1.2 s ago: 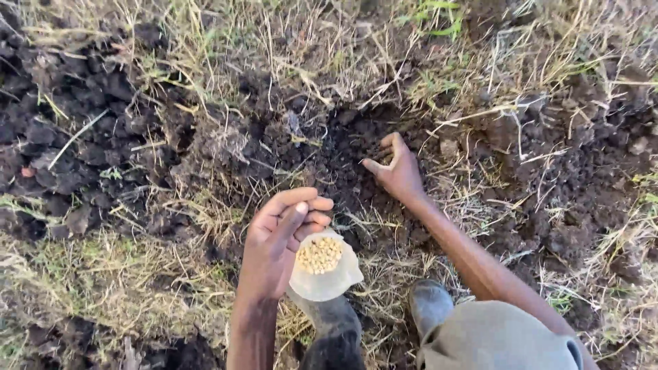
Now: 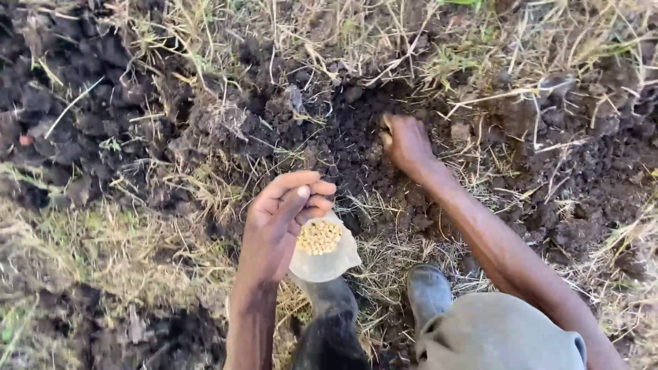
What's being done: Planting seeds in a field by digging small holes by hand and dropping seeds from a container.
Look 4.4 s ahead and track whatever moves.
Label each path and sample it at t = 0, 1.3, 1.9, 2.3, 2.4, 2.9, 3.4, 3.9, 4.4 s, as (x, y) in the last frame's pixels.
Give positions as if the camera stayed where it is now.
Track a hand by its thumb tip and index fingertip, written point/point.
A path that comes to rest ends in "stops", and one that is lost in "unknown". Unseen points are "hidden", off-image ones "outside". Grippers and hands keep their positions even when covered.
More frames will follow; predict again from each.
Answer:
clod of brown soil: hidden hidden hidden hidden hidden (378, 149) (400, 168) (516, 96) (518, 110)
left hand: (302, 196)/(318, 181) (302, 195)/(318, 178) (297, 198)/(308, 180) (299, 202)/(309, 182) (299, 205)/(310, 186) (342, 241)/(345, 236) (333, 243)/(330, 232) (320, 249)/(322, 232) (300, 242)/(296, 225)
right hand: (387, 134)/(385, 144) (368, 130)/(372, 125) (363, 134)/(367, 135) (362, 152)/(368, 144) (361, 153)/(368, 145) (372, 166)/(387, 140) (393, 175)/(408, 170) (512, 127)/(542, 117) (376, 186)/(359, 166)

